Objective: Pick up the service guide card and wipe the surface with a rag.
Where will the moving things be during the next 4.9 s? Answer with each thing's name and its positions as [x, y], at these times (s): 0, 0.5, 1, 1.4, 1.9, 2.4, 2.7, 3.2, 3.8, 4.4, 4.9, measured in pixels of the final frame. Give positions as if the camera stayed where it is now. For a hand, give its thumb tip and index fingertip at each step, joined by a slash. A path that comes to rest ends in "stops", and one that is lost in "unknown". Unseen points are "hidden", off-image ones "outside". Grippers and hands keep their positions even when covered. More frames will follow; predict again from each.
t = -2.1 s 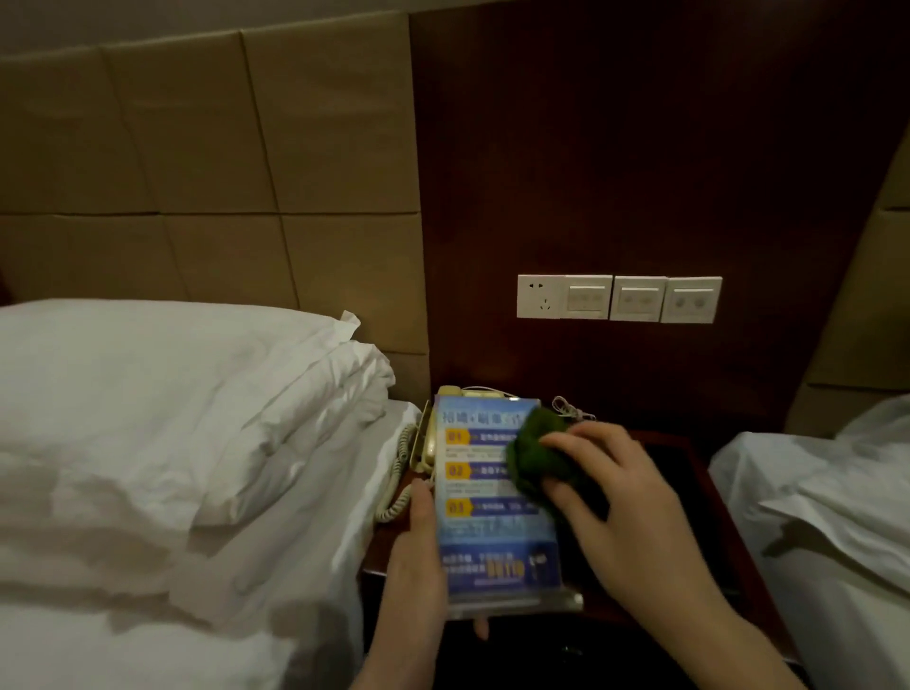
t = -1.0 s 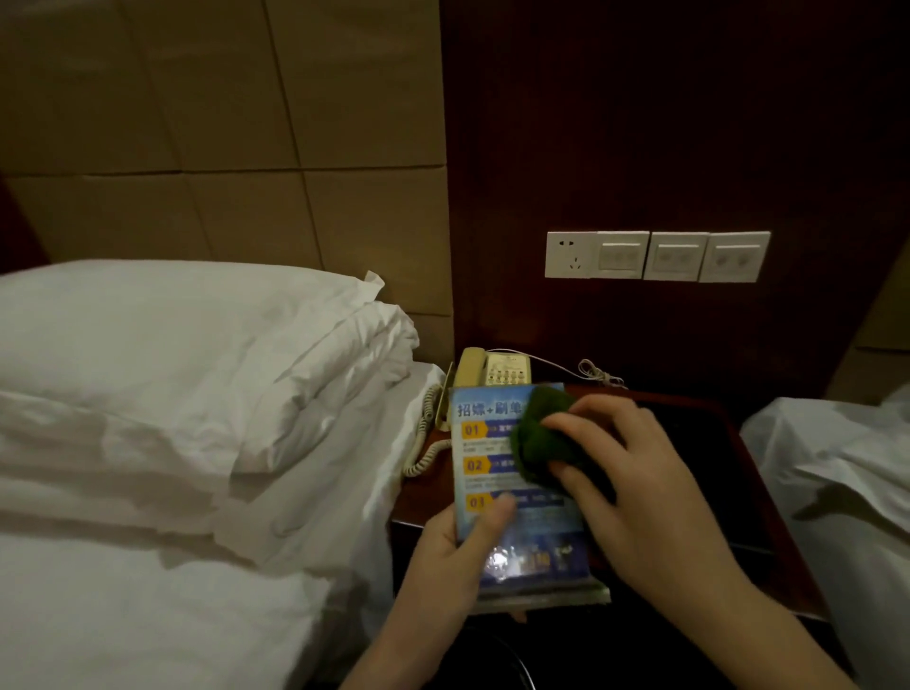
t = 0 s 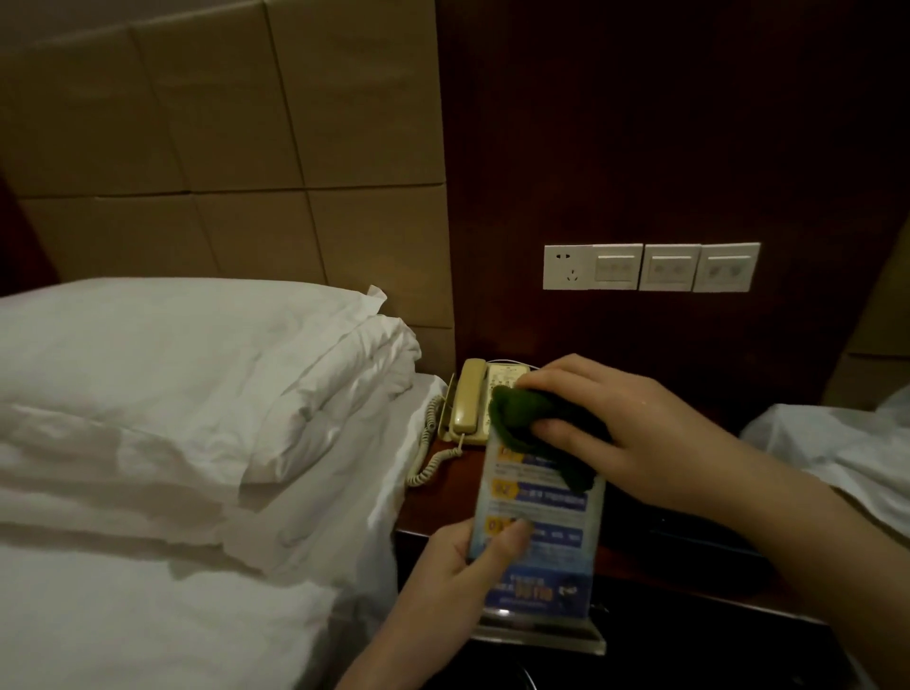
acrylic service guide card stand: [540, 529] [530, 528] [512, 526] [519, 538] [493, 502] [487, 494] [500, 491] [513, 505] [515, 536] [539, 563] [525, 577]
dark green rag: [537, 427] [552, 435] [580, 434] [585, 510] [550, 517] [541, 530] [554, 500] [575, 528] [548, 537] [581, 471] [577, 522]
left hand: [522, 521]/[548, 520] [514, 522]/[542, 525] [500, 520]/[526, 526] [504, 532]/[522, 530] [488, 502]/[502, 506] [475, 490]/[486, 491] [485, 489]/[497, 491] [457, 497]/[527, 500] [513, 488]/[558, 527] [518, 541]/[528, 525] [500, 539]/[518, 521]
right hand: [540, 427]/[509, 379] [548, 430]/[520, 396] [581, 434]/[551, 387] [578, 480]/[566, 451] [555, 494]/[549, 478] [540, 515]/[533, 492] [559, 479]/[547, 455] [572, 516]/[563, 495] [542, 511]/[515, 460] [588, 452]/[582, 426] [576, 504]/[579, 484]

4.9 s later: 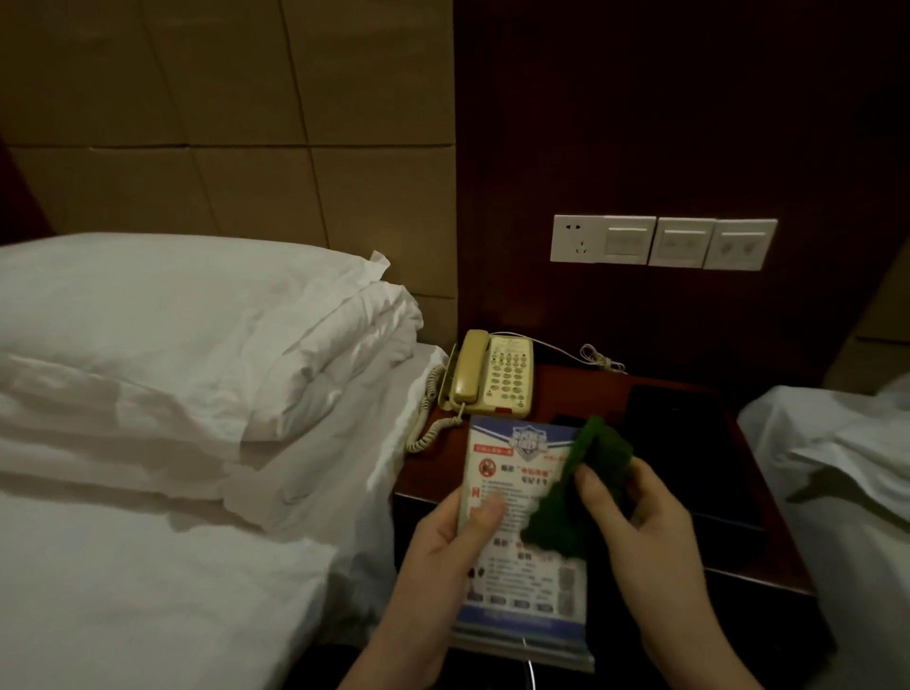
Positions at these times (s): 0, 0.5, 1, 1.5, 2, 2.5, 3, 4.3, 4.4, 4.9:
acrylic service guide card stand: [526, 538] [520, 515] [516, 518] [501, 493] [515, 522] [519, 543] [489, 508] [502, 512] [515, 509] [501, 481]
dark green rag: [580, 487] [571, 433] [569, 449] [561, 458] [515, 470] [513, 466] [528, 477] [530, 501] [503, 506] [476, 508]
left hand: [503, 500]/[520, 485] [494, 475]/[512, 461] [488, 477]/[506, 465] [460, 455]/[484, 448] [456, 456]/[495, 480] [449, 458]/[501, 478] [426, 441]/[473, 471] [447, 439]/[490, 476] [463, 432]/[505, 456] [440, 423]/[481, 434]
right hand: [580, 470]/[583, 450] [572, 415]/[575, 389] [568, 432]/[577, 408] [560, 477]/[568, 409] [528, 473]/[522, 414] [524, 458]/[518, 405] [544, 479]/[534, 427] [533, 509]/[523, 452] [503, 536]/[489, 477] [501, 551]/[461, 505]

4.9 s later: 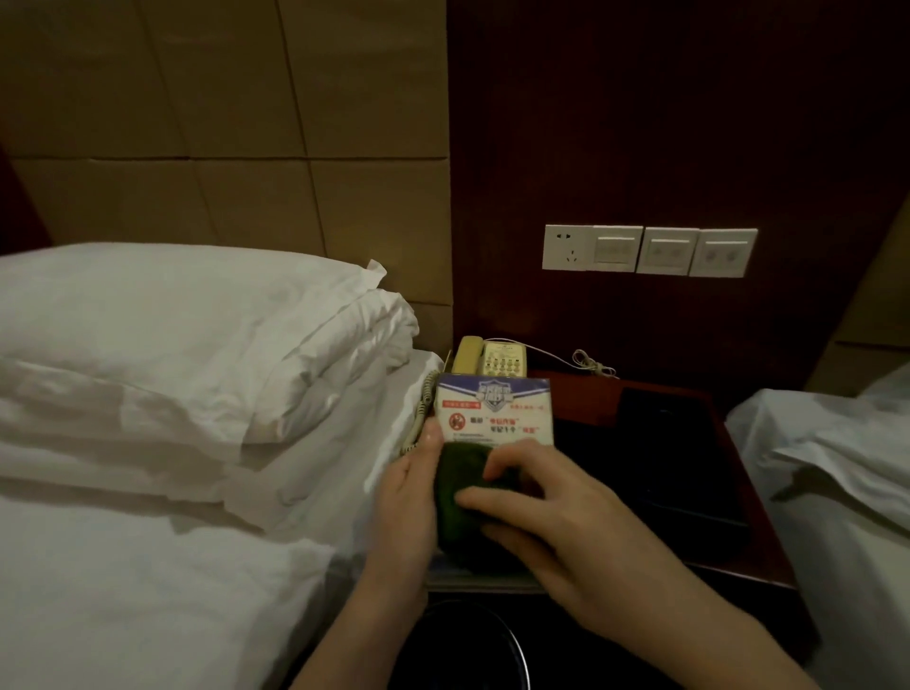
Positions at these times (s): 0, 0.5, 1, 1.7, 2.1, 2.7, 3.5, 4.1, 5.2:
acrylic service guide card stand: [493, 477] [483, 472] [458, 462] [418, 455] [402, 471] [418, 460] [444, 435] [446, 439] [412, 439]
dark green rag: [469, 501] [475, 515] [505, 497] [511, 509] [499, 520] [488, 549] [498, 513] [517, 480] [509, 526]
left hand: [435, 422]/[474, 433] [422, 420]/[465, 430] [400, 415]/[443, 435] [471, 465]/[471, 451] [459, 452]/[484, 456] [452, 460]/[492, 462] [479, 452]/[480, 437] [488, 481]/[478, 449] [472, 507]/[443, 464]
right hand: [493, 540]/[455, 498] [512, 572]/[471, 525] [539, 545]/[500, 499] [512, 514]/[524, 464] [491, 519]/[510, 474] [486, 556]/[495, 506] [502, 541]/[474, 472] [518, 535]/[501, 466] [533, 535]/[514, 490]

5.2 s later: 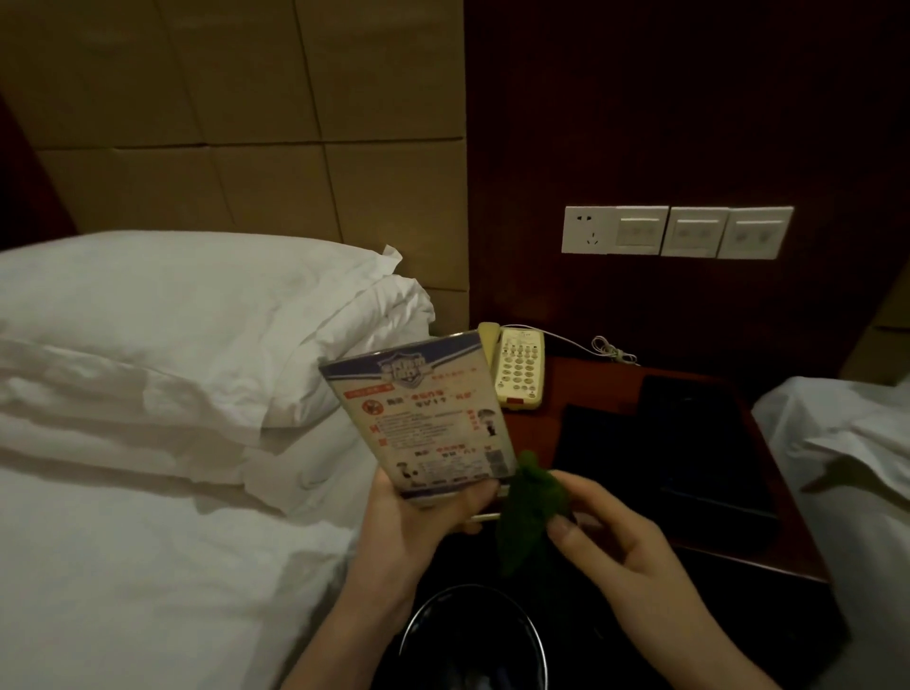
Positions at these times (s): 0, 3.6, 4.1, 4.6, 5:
acrylic service guide card stand: [429, 424] hidden hidden [417, 420] [533, 414]
dark green rag: [529, 512] [568, 469] [562, 488] [560, 497] [585, 445]
right hand: [554, 523]/[535, 476] [570, 436]/[529, 410] [572, 461]/[531, 432] [576, 481]/[539, 455] [566, 456]/[558, 406]

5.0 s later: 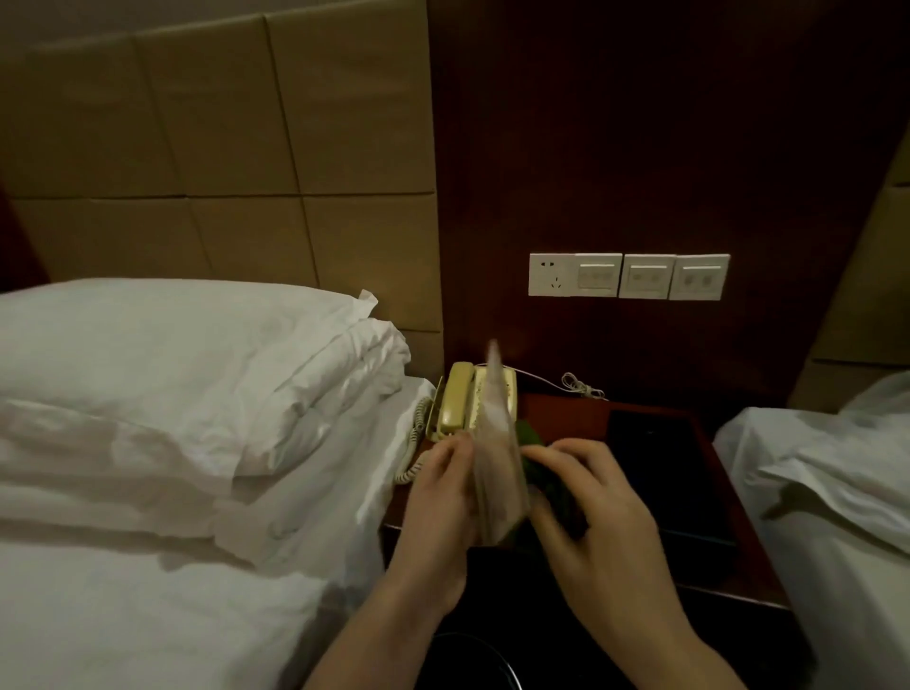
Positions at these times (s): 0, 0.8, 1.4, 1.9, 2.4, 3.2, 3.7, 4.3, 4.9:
acrylic service guide card stand: [498, 455] [553, 434] [594, 418] [569, 412] [515, 433] [551, 468] [525, 501] [504, 469] [573, 482]
dark green rag: [545, 484] hidden hidden [565, 534] [658, 449] [502, 472] [516, 460] [565, 461] [602, 489]

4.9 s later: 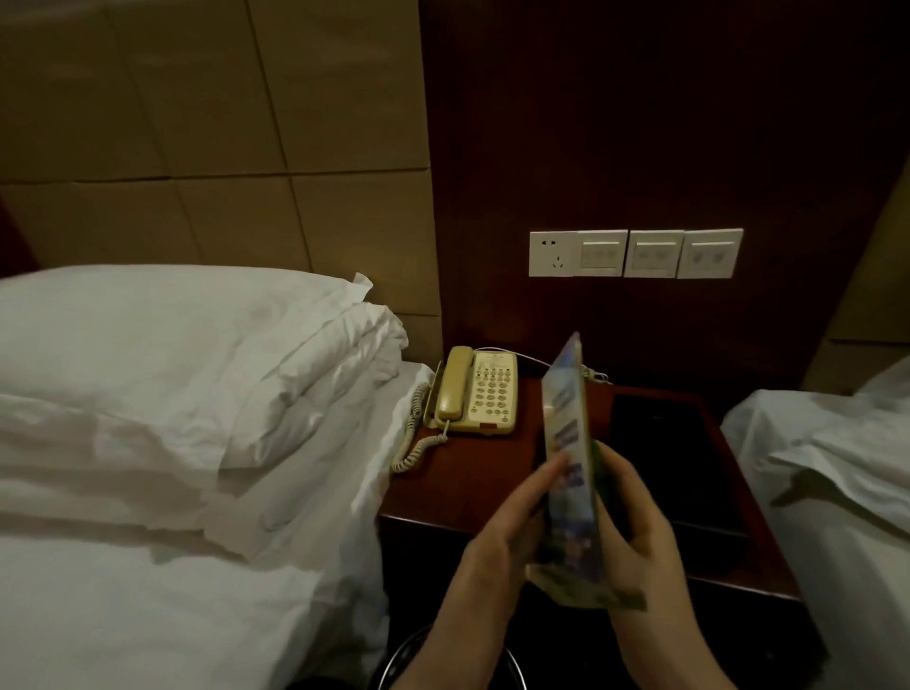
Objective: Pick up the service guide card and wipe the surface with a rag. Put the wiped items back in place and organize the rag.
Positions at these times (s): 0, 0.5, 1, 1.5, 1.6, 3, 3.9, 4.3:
acrylic service guide card stand: [572, 477] [507, 512] [540, 527] [529, 469] [526, 466] hidden hidden [688, 373]
dark green rag: [603, 484] [661, 498] [550, 446] [535, 471] [547, 490] hidden hidden hidden
right hand: [572, 479]/[578, 440] [692, 480]/[697, 444] [551, 465]/[546, 410] [544, 496]/[535, 447] [549, 518]/[541, 474] unknown

